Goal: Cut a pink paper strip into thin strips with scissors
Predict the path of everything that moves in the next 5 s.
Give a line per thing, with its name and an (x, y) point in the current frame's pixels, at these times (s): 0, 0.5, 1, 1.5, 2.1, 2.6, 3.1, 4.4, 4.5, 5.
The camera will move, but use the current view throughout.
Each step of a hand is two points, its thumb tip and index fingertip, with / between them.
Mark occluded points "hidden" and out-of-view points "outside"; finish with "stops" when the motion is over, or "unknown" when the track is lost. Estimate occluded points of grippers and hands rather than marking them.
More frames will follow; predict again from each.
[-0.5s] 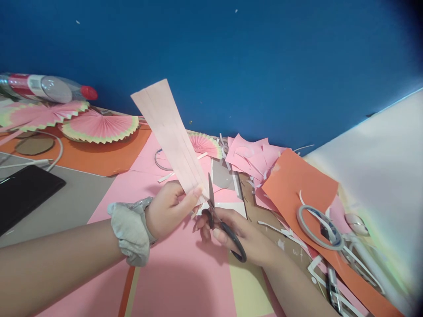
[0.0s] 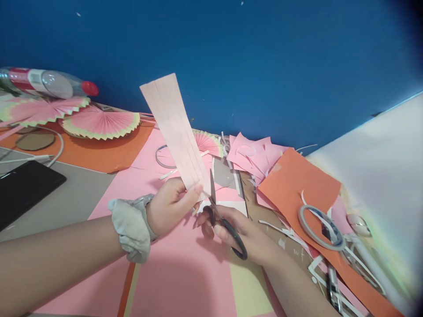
left hand: (203, 183)/(195, 207) (204, 182)/(195, 207) (204, 183)/(195, 207) (205, 183)/(196, 211) (206, 183)/(197, 209) (204, 182)/(197, 209) (203, 181)/(195, 206) (200, 176)/(189, 199) (200, 176)/(189, 201) (198, 176)/(185, 197)
right hand: (214, 226)/(199, 226) (213, 225)/(202, 228) (216, 227)/(199, 228) (217, 228)/(200, 229) (217, 228)/(211, 233) (218, 226)/(211, 233) (216, 225)/(216, 234) (210, 221)/(211, 231) stops

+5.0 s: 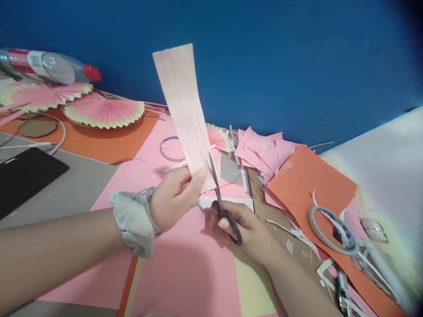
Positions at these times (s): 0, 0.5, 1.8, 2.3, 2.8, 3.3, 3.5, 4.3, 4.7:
pale pink paper strip: (188, 121) (193, 127) (191, 136) (192, 139) (194, 139) (196, 141) (196, 141) (198, 142) (199, 144)
left hand: (206, 171)/(190, 192) (209, 175)/(192, 196) (204, 169)/(196, 192) (206, 169)/(194, 193) (207, 171)/(194, 195) (209, 172)/(200, 199) (209, 174)/(201, 198) (211, 174)/(209, 204) (213, 176)/(210, 207)

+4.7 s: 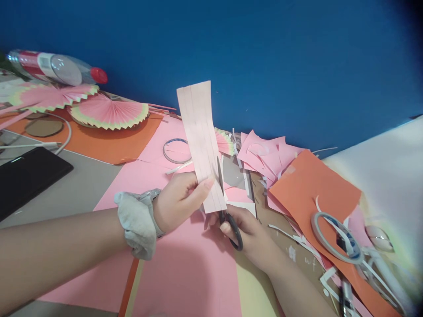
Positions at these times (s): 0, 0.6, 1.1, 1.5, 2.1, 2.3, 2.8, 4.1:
pale pink paper strip: (203, 148) (199, 152) (199, 155) (201, 154) (202, 155) (204, 156) (206, 160) (207, 166)
left hand: (216, 180)/(213, 210) (210, 170)/(205, 197) (208, 171)/(202, 193) (210, 172)/(207, 199) (213, 173)/(210, 206) (212, 174)/(210, 205) (214, 177)/(214, 205) (214, 177)/(209, 204)

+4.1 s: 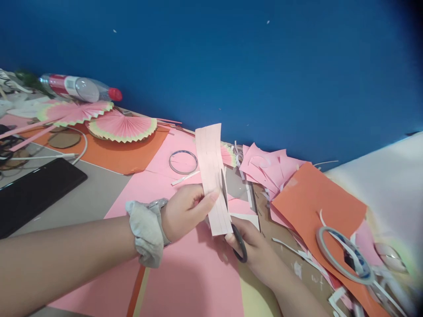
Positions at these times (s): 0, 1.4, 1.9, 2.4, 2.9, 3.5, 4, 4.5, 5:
pale pink paper strip: (212, 179) (220, 190) (217, 191) (217, 193) (217, 191) (217, 192) (218, 193) (219, 197) (219, 197)
black-handled scissors: (228, 215) (234, 217) stops
left hand: (219, 190)/(213, 215) (227, 205)/(222, 230) (221, 194)/(220, 221) (225, 200)/(223, 225) (224, 197)/(221, 224) (224, 199)/(218, 226) (224, 200)/(220, 224) (225, 200)/(217, 225) (225, 201)/(214, 227)
right hand: (222, 229)/(225, 245) (233, 238)/(222, 241) (224, 235)/(219, 243) (234, 240)/(222, 244) (232, 237)/(221, 244) stops

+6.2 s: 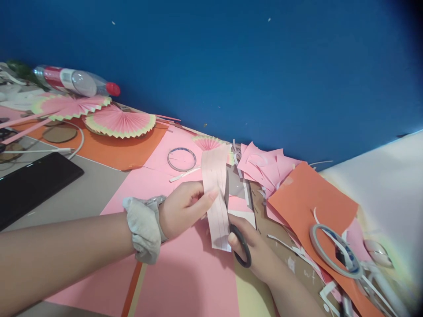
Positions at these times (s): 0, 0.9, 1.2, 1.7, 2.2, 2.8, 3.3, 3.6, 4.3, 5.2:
pale pink paper strip: (215, 195) (216, 197) (216, 198) (216, 199) (216, 200) (217, 200) (217, 202) (216, 202) (216, 209) (217, 209)

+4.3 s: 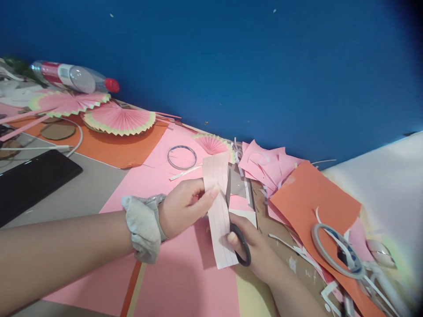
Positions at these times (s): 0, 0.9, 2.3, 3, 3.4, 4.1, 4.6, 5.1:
pale pink paper strip: (217, 208) (219, 208) (219, 211) (219, 212) (219, 212) (220, 215) (219, 220) (220, 220)
left hand: (219, 188)/(215, 205) (220, 189)/(213, 207) (222, 190)/(213, 210) (223, 192)/(212, 212) (224, 193)/(215, 212) (224, 198)/(219, 213) (222, 191)/(215, 212) (223, 192)/(212, 212)
right hand: (227, 230)/(218, 235) (225, 230)/(220, 238) (225, 227)/(217, 236) (225, 228)/(216, 236) (225, 227)/(215, 234) (228, 229)/(209, 228) (227, 233)/(217, 238) (226, 235)/(216, 238)

